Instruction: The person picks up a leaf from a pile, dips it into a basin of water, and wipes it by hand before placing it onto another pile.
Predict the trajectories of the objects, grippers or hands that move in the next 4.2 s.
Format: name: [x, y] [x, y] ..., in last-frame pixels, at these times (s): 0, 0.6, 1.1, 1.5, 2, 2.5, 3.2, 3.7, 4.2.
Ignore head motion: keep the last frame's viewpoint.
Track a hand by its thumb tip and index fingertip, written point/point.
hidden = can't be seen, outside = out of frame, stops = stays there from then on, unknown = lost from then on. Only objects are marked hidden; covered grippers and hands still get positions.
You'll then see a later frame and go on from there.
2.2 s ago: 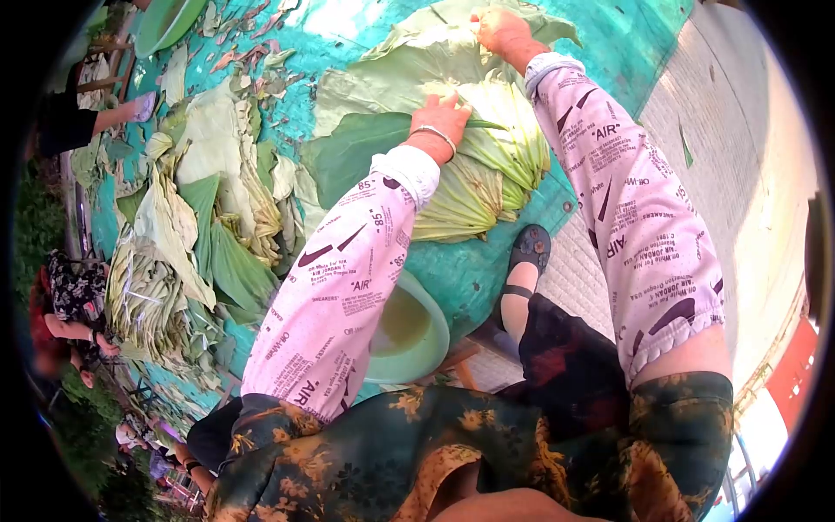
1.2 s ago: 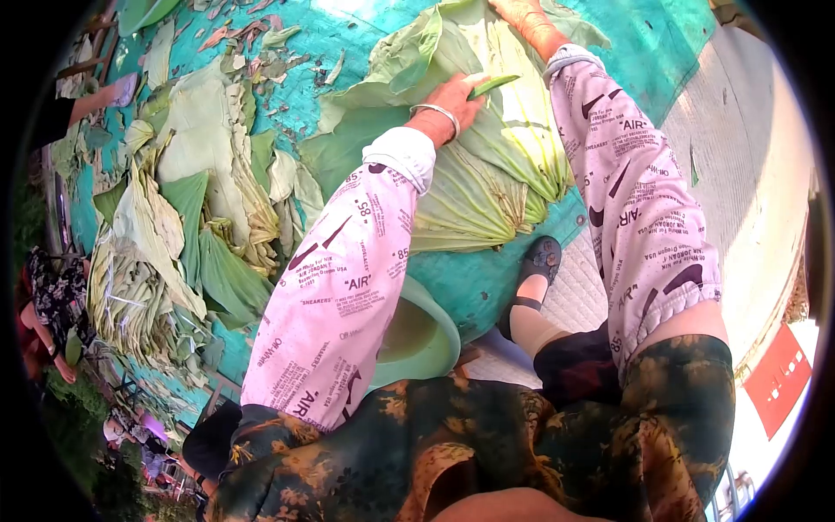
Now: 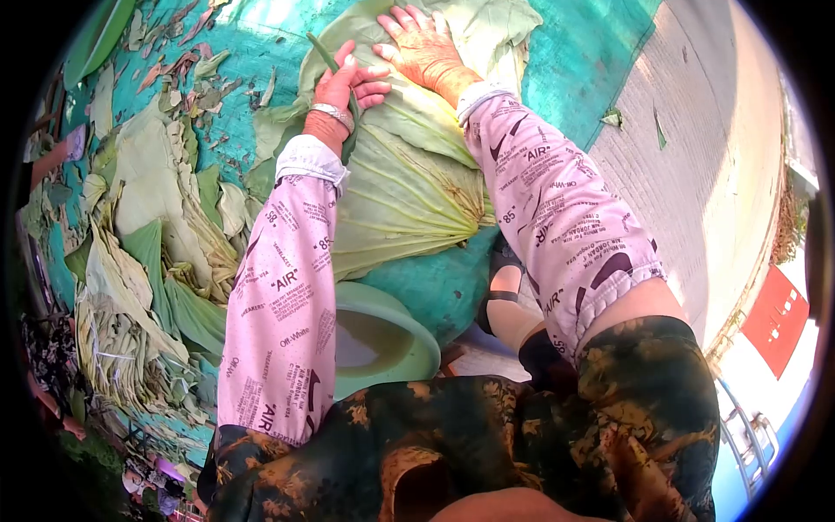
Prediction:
narrow dark green leaf with stalk: [320, 130] [336, 184] outside outside outside outside [391, 512] hidden hidden
left hand: [350, 59]/[354, 47] [218, 96]/[231, 87] [93, 451]/[84, 419] outside/[209, 517] outside outside [312, 508]/[313, 504] outside outside
right hand: [382, 47]/[387, 16] [388, 54]/[388, 31] [328, 131]/[312, 103] [319, 139]/[306, 111] [322, 80]/[313, 45] [288, 363]/[271, 343] [345, 440]/[329, 422] [306, 403]/[298, 382] [149, 372]/[143, 350]

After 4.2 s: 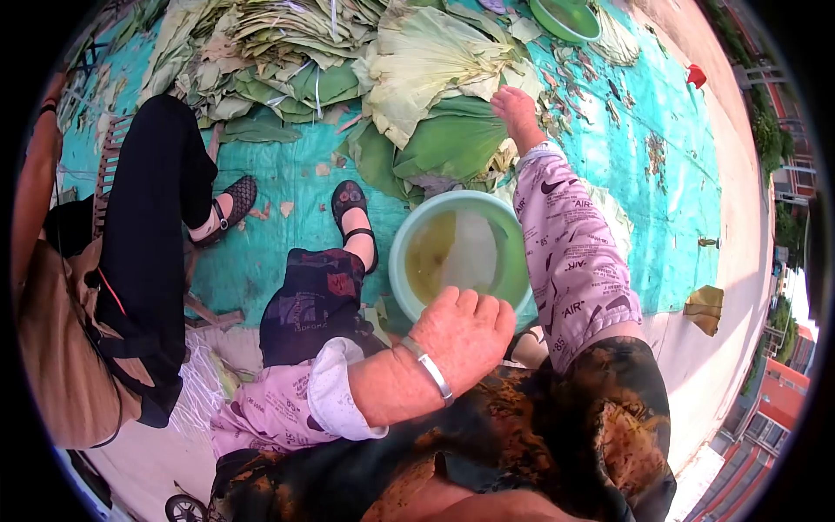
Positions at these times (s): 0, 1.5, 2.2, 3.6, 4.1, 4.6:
bunch of green leaves: [450, 141] [451, 263] [493, 335] [467, 299] [439, 309] [394, 323]
yellow-green fan-shaped leaf: hidden hidden hidden [497, 333] [464, 298] [444, 276]
left hand: [482, 336]/[495, 309] [499, 274]/[532, 231] [509, 315]/[516, 279] [480, 273]/[469, 260] unknown
right hand: [496, 88]/[497, 85] [552, 292]/[537, 279] [528, 309]/[532, 289] [539, 312]/[537, 291] unknown

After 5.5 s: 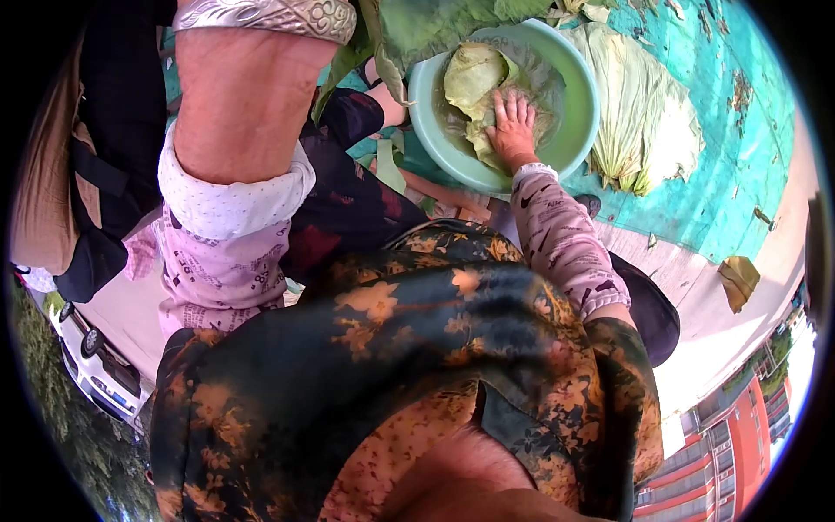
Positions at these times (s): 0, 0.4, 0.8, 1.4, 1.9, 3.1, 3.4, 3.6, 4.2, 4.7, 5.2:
bunch of green leaves: [417, 23] [385, 64] [402, 51] [428, 32] outside outside outside outside outside outside outside
yellow-green fan-shaped leaf: [480, 94] [497, 102] [516, 100] [543, 99] [547, 99] [692, 129] [678, 117] [673, 117] [666, 126] [653, 116] [653, 116]
right hand: [490, 127]/[499, 94] [544, 88]/[546, 83] unknown

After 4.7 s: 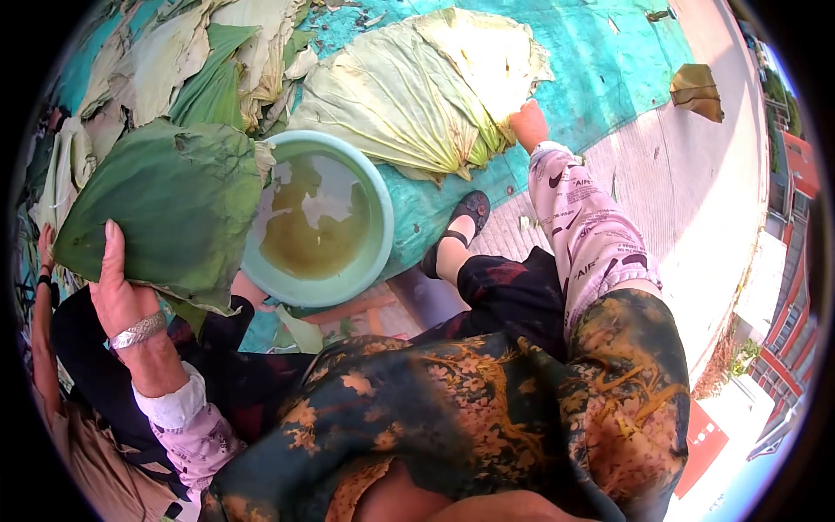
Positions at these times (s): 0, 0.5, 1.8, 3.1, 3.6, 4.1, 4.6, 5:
bunch of green leaves: [167, 211] [194, 236] [248, 253] [192, 281] [172, 301] [172, 302] [190, 281] [198, 271]
dark green leaf with pale underside: hidden hidden [203, 339] [282, 182] [311, 188] [314, 187] [318, 193] [311, 223]
left hand: [109, 227]/[105, 213] [150, 223]/[154, 209] [235, 220]/[232, 181] [109, 252]/[108, 240] [95, 270]/[91, 250] [104, 271]/[98, 249] [116, 246]/[113, 232] [115, 237]/[123, 221]
right hand: [514, 114]/[523, 110] [436, 69]/[439, 66] [249, 206]/[243, 195] [341, 171]/[318, 157] [351, 215]/[328, 203] [351, 219]/[330, 208] [353, 209]/[345, 202] [342, 171]/[336, 164]

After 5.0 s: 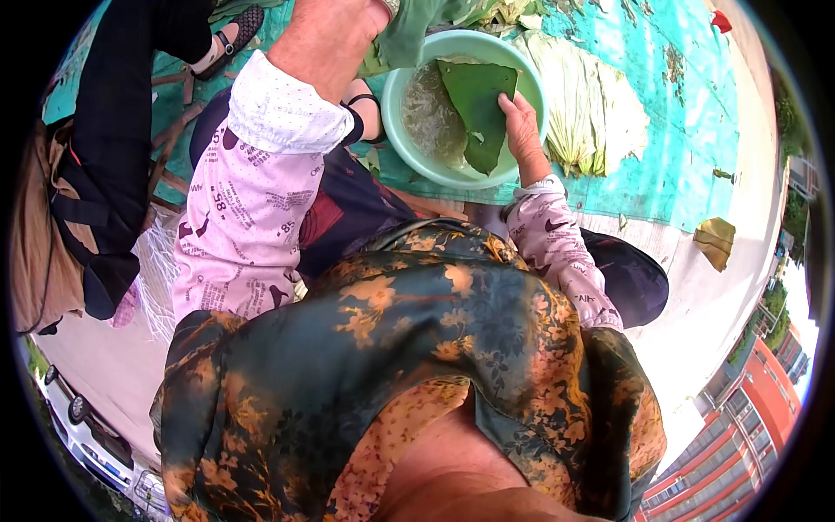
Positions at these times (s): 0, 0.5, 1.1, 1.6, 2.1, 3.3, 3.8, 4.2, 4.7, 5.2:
bunch of green leaves: [404, 29] [406, 33] [423, 10] outside outside outside [467, 46] [455, 67] [444, 74] [432, 32]
dark green leaf with pale underside: [478, 107] [482, 107] [490, 113] [589, 66] [609, 84] [612, 105] stops
green ribbed leaf with pale underside: hidden hidden hidden hidden hidden hidden hidden [470, 71] [473, 88] [489, 82]
left hand: outside outside outside outside outside outside outside outside outside/[485, 2] outside
right hand: [501, 96]/[494, 87] [522, 113]/[522, 113] [526, 111]/[530, 112] [641, 65]/[640, 63] [609, 116]/[613, 104] [571, 90]/[576, 84] [508, 9]/outside [520, 22]/[537, 16] [515, 28]/[525, 18] [552, 60]/[546, 52]

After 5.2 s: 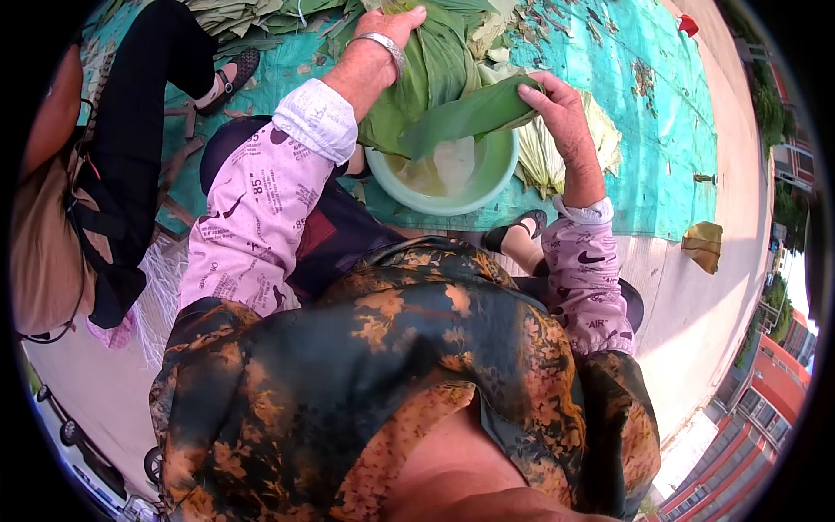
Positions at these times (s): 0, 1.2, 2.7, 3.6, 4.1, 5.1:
bunch of green leaves: [417, 72] [379, 72] [378, 69] [410, 135] [418, 132] [407, 134]
green ribbed leaf with pale underside: [470, 115] [441, 118] [459, 138] [482, 113] [478, 83] [504, 108]
left hand: [424, 7]/[413, 14] outside outside [472, 102]/[484, 81] [477, 91]/[476, 78] [457, 94]/[459, 83]
right hand: [524, 90]/[518, 83] [447, 151]/[439, 142] [480, 146]/[478, 150] [505, 121]/[500, 102] [519, 118]/[520, 111] [532, 104]/[530, 96]

